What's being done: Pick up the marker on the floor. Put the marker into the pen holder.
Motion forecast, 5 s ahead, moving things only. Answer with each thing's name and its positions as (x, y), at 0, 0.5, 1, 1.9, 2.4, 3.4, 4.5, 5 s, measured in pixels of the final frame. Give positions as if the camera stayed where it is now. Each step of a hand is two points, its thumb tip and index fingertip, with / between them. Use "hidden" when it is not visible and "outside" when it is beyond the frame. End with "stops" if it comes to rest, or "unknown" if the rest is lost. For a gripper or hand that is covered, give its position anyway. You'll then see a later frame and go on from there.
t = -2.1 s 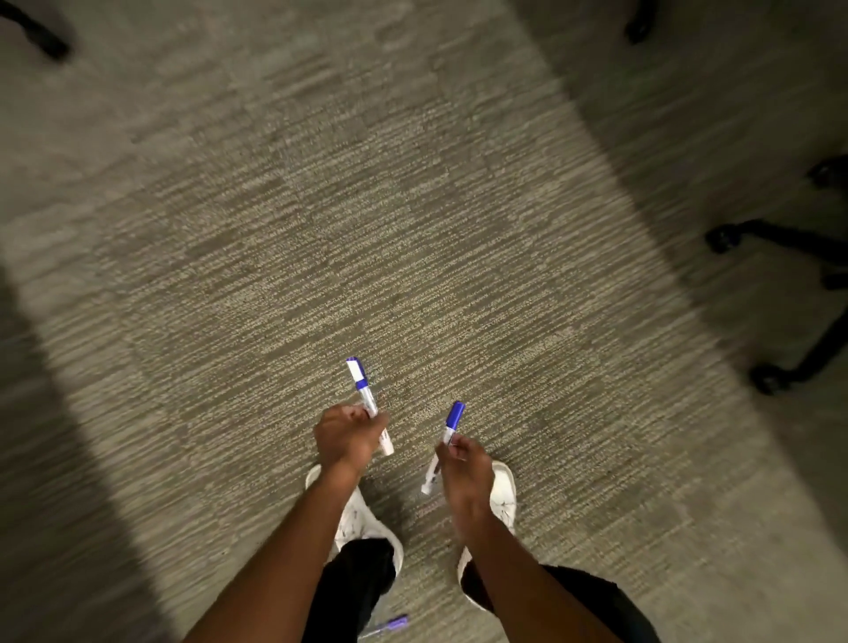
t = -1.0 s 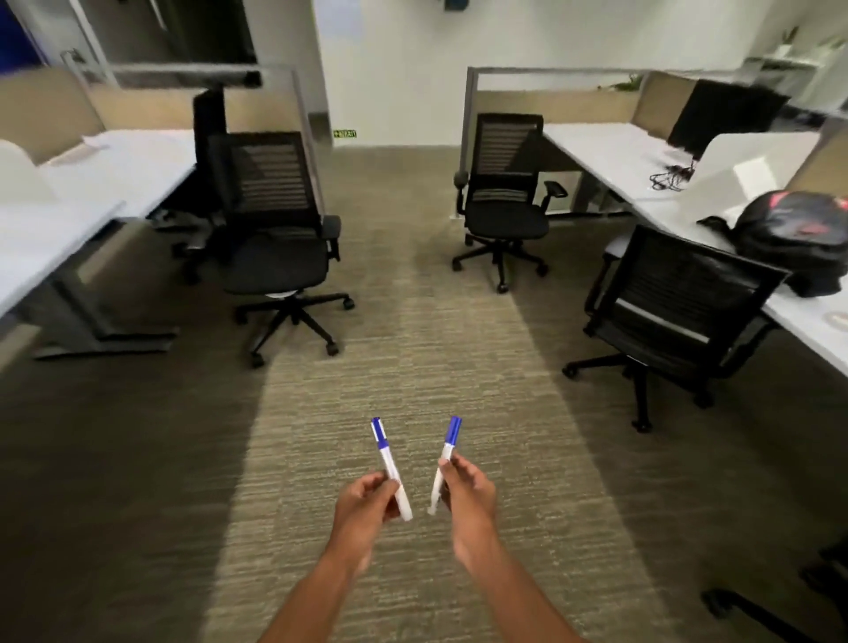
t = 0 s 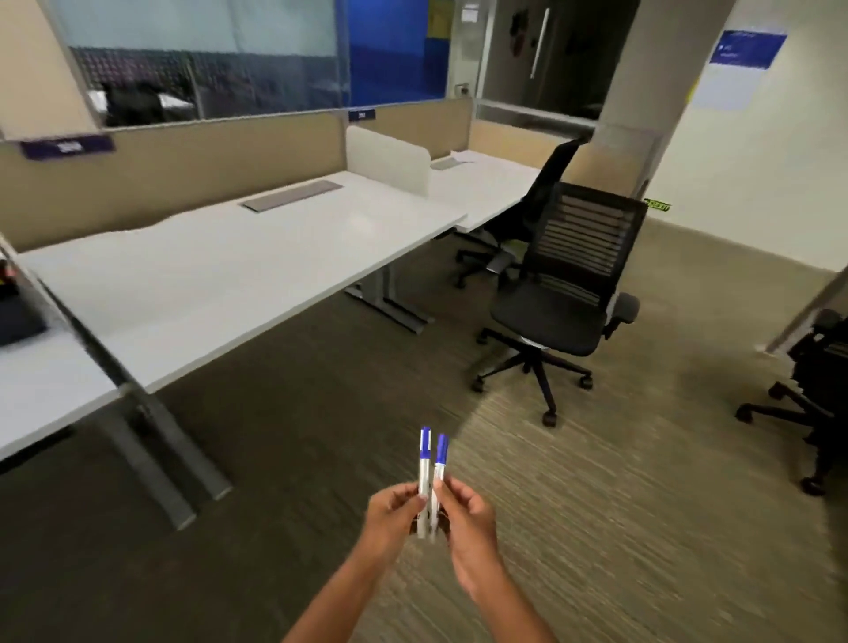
white marker with blue cap: (424, 480) (269, 421) (132, 429) outside outside outside outside hidden
white marker with blue cap: (439, 484) (280, 424) (153, 430) outside outside outside outside hidden
left hand: (426, 503)/(437, 495) (283, 427)/(289, 419) (148, 437)/(151, 422) outside outside outside outside/(11, 393) (7, 603)/(18, 610)
right hand: (434, 488)/(427, 481) (277, 429)/(273, 425) (134, 431)/(131, 432) outside outside outside (25, 371)/(39, 365) outside

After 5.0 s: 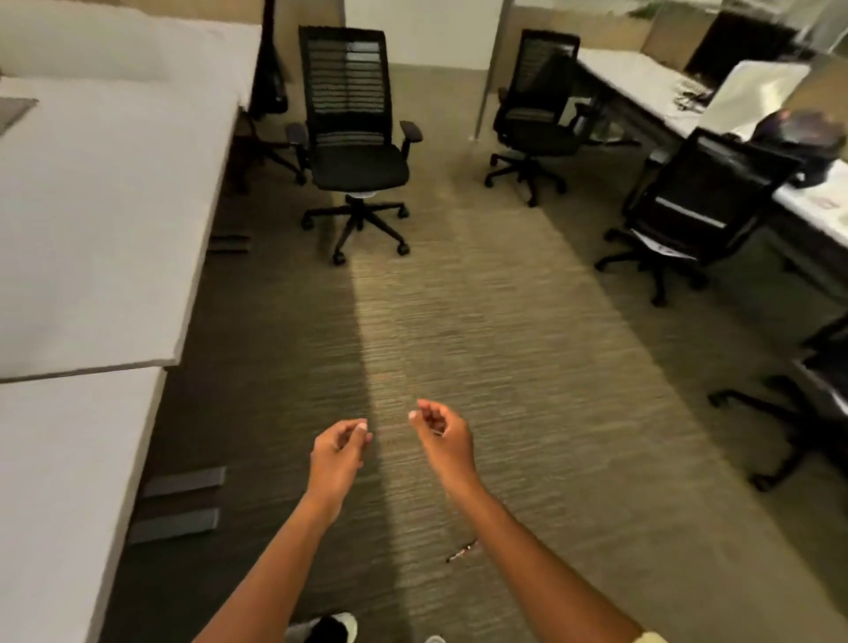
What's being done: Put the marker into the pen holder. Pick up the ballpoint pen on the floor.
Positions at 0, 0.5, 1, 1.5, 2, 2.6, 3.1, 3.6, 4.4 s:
dark blue and orange ballpoint pen: (461, 552) (461, 552) (461, 552) (461, 552) (461, 552) (461, 552) (471, 552) (508, 522) (612, 467)
purple ballpoint pen: hidden hidden (513, 560) (513, 560) (513, 560) (513, 560) (513, 560) (556, 531) (641, 461)
left hand: (364, 427)/(372, 425) (504, 494)/(508, 498) (549, 495)/(550, 494) (571, 492)/(577, 490) (534, 511)/(534, 510) (480, 549)/(481, 545) (473, 554)/(472, 555) (517, 520)/(519, 518) (623, 463)/(630, 465)
right hand: (412, 414)/(414, 405) (580, 517)/(580, 511) (621, 570)/(627, 565) (630, 541)/(635, 534) (568, 545)/(570, 539) (513, 556)/(512, 557) (505, 557)/(505, 560) (546, 534)/(552, 531) (641, 469)/(639, 473)

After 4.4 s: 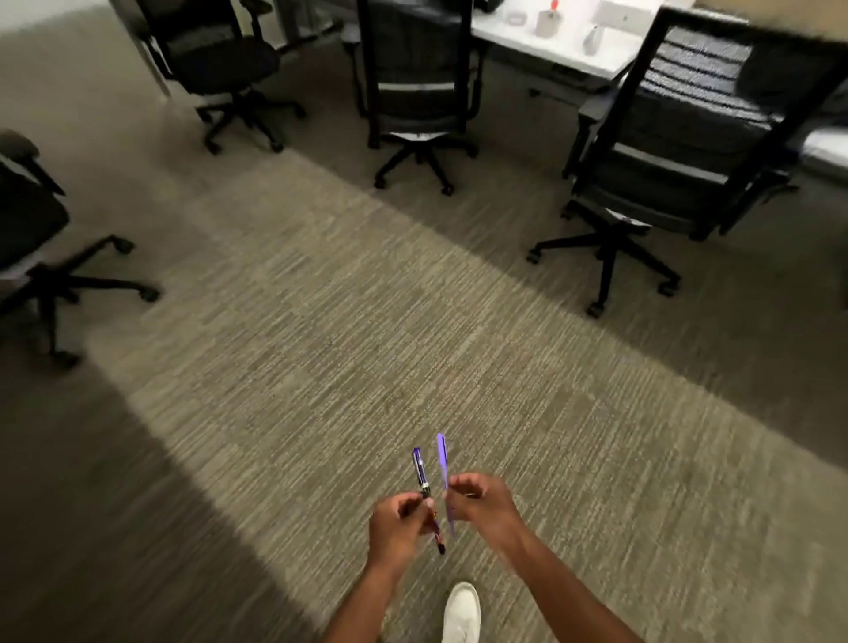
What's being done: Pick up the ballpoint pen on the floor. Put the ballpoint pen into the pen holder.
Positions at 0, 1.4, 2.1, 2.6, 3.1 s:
dark blue and orange ballpoint pen: (428, 500) outside hidden hidden hidden
purple ballpoint pen: (447, 484) outside hidden hidden hidden
left hand: (426, 508)/(431, 511) outside unknown
right hand: (448, 500)/(451, 500) outside unknown

